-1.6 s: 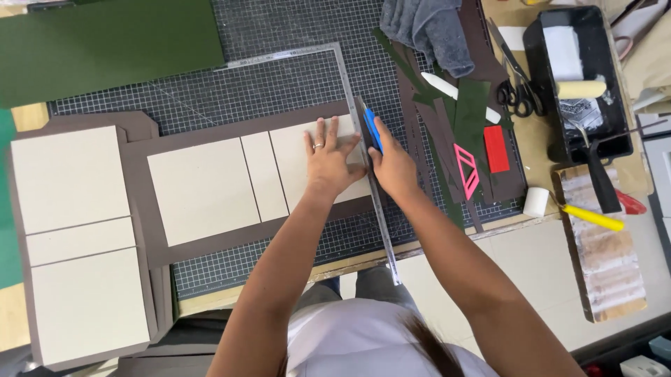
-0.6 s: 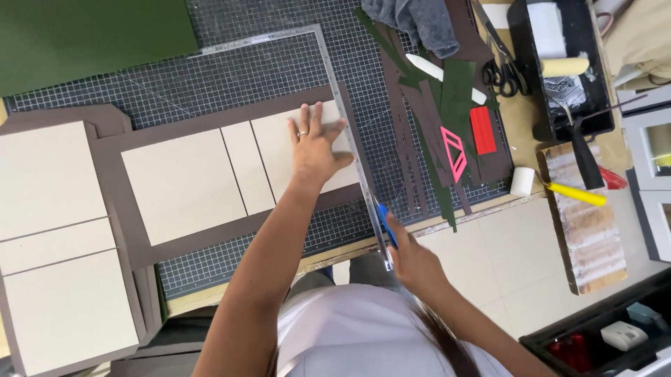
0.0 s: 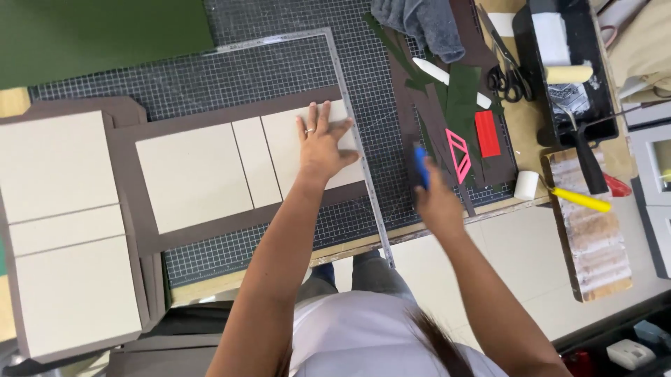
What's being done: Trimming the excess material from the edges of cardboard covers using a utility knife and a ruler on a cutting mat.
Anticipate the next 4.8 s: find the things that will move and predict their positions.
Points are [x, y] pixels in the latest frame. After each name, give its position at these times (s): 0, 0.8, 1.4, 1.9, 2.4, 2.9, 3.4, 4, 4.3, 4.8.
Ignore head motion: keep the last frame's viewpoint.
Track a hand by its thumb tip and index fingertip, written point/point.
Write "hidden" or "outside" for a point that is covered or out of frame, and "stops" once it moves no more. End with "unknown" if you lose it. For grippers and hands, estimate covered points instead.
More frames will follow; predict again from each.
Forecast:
brown cover with cream cardboard panels: [245, 168] [250, 152] [231, 112] [176, 146] [239, 157] stops
blue utility knife: [421, 164] [405, 223] [431, 217] [436, 226] [438, 214] [426, 219] [403, 230] [395, 235] [417, 211] [354, 98]
L-shaped metal ruler: [352, 120] [353, 105] [365, 114] [367, 119] [363, 103] [358, 102] [346, 113] stops
left hand: [357, 156]/[351, 122] [165, 221]/[152, 229] [165, 134]/[144, 126] [159, 60]/[163, 40] [316, 83]/[312, 53] [349, 131]/[333, 98] [358, 140]/[344, 102] [359, 140]/[346, 103] [358, 140]/[346, 104] [355, 145]/[342, 107]
right hand: [415, 192]/[423, 160] [389, 248]/[401, 239] [413, 241]/[416, 226] [420, 245]/[419, 231] [418, 233]/[419, 219] [407, 236]/[408, 220] [390, 245]/[392, 232] [387, 250]/[388, 234] [402, 225]/[408, 214] [354, 120]/[359, 87]

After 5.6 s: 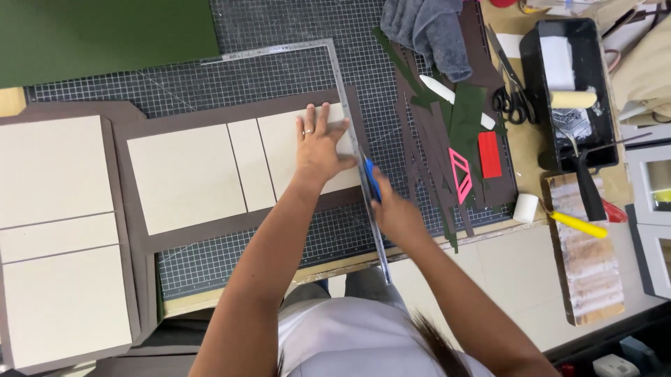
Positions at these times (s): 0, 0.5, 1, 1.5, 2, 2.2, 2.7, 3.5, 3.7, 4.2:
brown cover with cream cardboard panels: [241, 169] [241, 169] [241, 169] [240, 138] [308, 168] [316, 155] [312, 146] stops
blue utility knife: [371, 178] [389, 190] [432, 231] [412, 251] [425, 218] [414, 222] [403, 233] [406, 231] [414, 209] [352, 64]
L-shaped metal ruler: [351, 131] [351, 131] [351, 131] [357, 132] [357, 104] [355, 107] [355, 111] stops
short brown offcut strip: [361, 131] [365, 140] [419, 149] hidden hidden hidden hidden hidden hidden hidden
left hand: [356, 163]/[347, 121] [355, 163]/[347, 122] [207, 245]/[165, 244] [151, 186]/[147, 184] [229, 105]/[226, 101] [244, 84]/[226, 86] [367, 120]/[355, 82] [361, 118]/[346, 85] [361, 124]/[344, 87] [356, 130]/[343, 87]
right hand: [374, 206]/[374, 173] [386, 214]/[390, 178] [420, 248]/[434, 243] [397, 279]/[400, 259] [408, 244]/[408, 224] [401, 245]/[403, 226] [393, 252]/[400, 249] [392, 248]/[406, 238] [402, 222]/[414, 217] [352, 89]/[356, 55]

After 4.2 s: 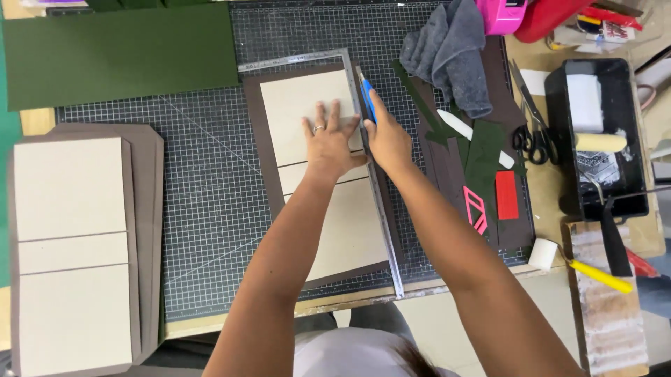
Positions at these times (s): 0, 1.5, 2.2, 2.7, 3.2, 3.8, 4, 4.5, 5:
brown cover with cream cardboard panels: [324, 175] [324, 175] [324, 175] [322, 184] [323, 190] [321, 190] [317, 187] [303, 207] [301, 204]
blue utility knife: [368, 97] [414, 312] [468, 229] [392, 238] [404, 222] [431, 184] [371, 206] [483, 200] [470, 174]
L-shaped metal ruler: [365, 141] [365, 141] [365, 141] [368, 148] [369, 147] [389, 120] [383, 118] stops
pink corner template: [476, 209] [476, 209] [476, 209] [476, 209] [476, 209] [476, 209] [476, 209] [471, 201] [438, 191]
long brown offcut strip: [382, 173] [382, 173] [446, 189] hidden hidden hidden hidden hidden hidden
left hand: [368, 162]/[358, 117] [367, 161]/[360, 117] [344, 170]/[333, 141] [295, 252]/[269, 231] [300, 253]/[275, 233] [296, 305]/[293, 289] [317, 255]/[309, 231] [310, 252]/[300, 232] [344, 214]/[336, 192]
right hand: [366, 122]/[372, 89] [418, 345]/[418, 307] [456, 246]/[485, 215] [389, 252]/[400, 238] [400, 243]/[415, 230] [426, 206]/[434, 206] [379, 226]/[388, 209] [468, 217]/[490, 215] [447, 195]/[469, 188]

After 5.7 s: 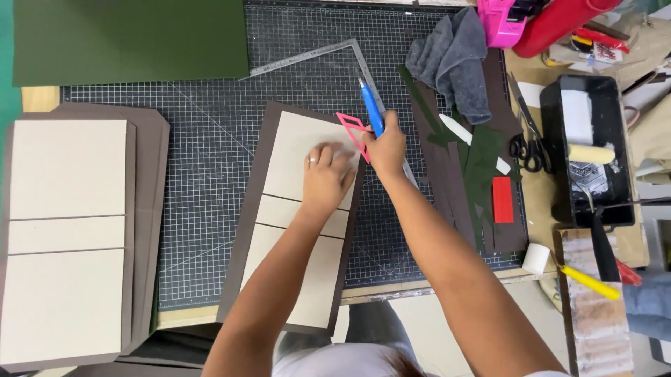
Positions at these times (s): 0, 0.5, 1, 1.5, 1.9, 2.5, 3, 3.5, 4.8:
brown cover with cream cardboard panels: [298, 218] [293, 222] [293, 222] [293, 222] [293, 222] [293, 222] [291, 221] [284, 188] [284, 176]
blue utility knife: [371, 109] [384, 137] [386, 156] [404, 176] [440, 171] [361, 128] [358, 138] [403, 164] [428, 229]
pink corner template: [353, 134] [354, 141] [353, 141] [354, 140] [356, 140] [350, 140] [343, 159] [381, 181] [386, 207]
left hand: [353, 169]/[351, 156] [359, 153]/[352, 131] [357, 154]/[352, 131] [358, 152]/[352, 131] [360, 152]/[353, 130] [240, 256]/[216, 240] [243, 323]/[235, 327] [312, 279]/[315, 274] [388, 215]/[390, 199]
right hand: [368, 134]/[378, 120] [383, 153]/[392, 134] [389, 172]/[381, 143] [416, 197]/[402, 170] [437, 192]/[443, 160] [365, 151]/[374, 139] [345, 165]/[355, 160] [387, 188]/[398, 182] [419, 243]/[427, 241]

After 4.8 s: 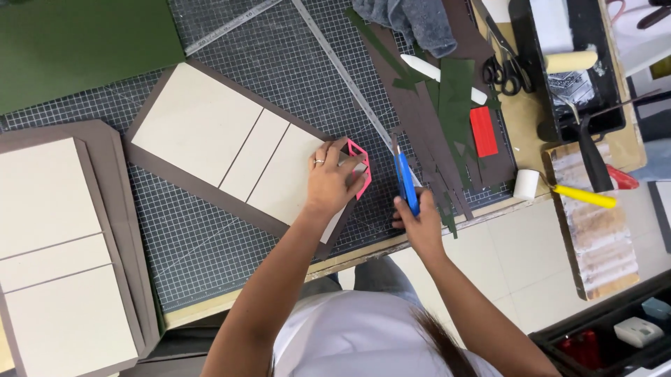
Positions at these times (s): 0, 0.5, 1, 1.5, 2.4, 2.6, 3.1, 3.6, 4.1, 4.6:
brown cover with cream cardboard panels: [247, 159] [247, 159] [247, 159] [247, 159] [247, 159] [256, 159] [275, 176] [284, 252] [280, 241] [259, 204]
blue utility knife: [406, 181] [394, 196] [387, 194] [404, 223] [387, 161] [393, 159] [379, 165] [313, 177] [410, 157] [436, 223]
L-shaped metal ruler: [342, 71] [342, 71] [342, 71] [342, 71] [342, 71] [342, 71] [342, 71] [342, 71] [347, 81] [366, 119]
pink corner template: [359, 168] [358, 169] [358, 170] [359, 169] [385, 186] [387, 182] [461, 156] stops
left hand: [365, 175]/[363, 158] [365, 173]/[360, 158] [364, 174]/[359, 159] [364, 175]/[359, 160] [255, 126]/[243, 106] [181, 121]/[143, 95] [202, 174]/[176, 156] [230, 344]/[217, 343] [242, 330]/[246, 325] [319, 279]/[333, 280]
right hand: [398, 198]/[409, 193] [393, 216]/[397, 184] [389, 216]/[387, 186] [411, 247]/[405, 213] [388, 180]/[405, 173] [393, 181]/[406, 173] [387, 179]/[393, 165] [329, 184]/[318, 159] [413, 183]/[426, 172] [428, 243]/[445, 242]

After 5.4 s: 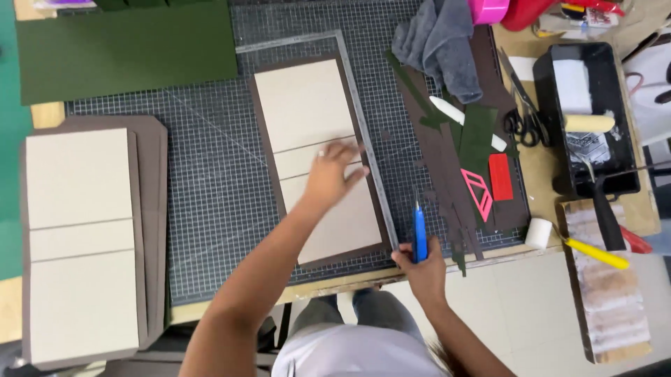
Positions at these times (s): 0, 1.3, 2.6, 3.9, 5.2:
blue utility knife: [420, 231] [413, 230] [380, 92] [349, 76] [383, 244]
left hand: [366, 172]/[363, 150] [361, 143]/[353, 109] [357, 150]/[350, 108] stops
right hand: [393, 255]/[413, 247] [389, 244]/[407, 245] [365, 108]/[373, 111] [349, 97]/[352, 65] [385, 271]/[389, 237]

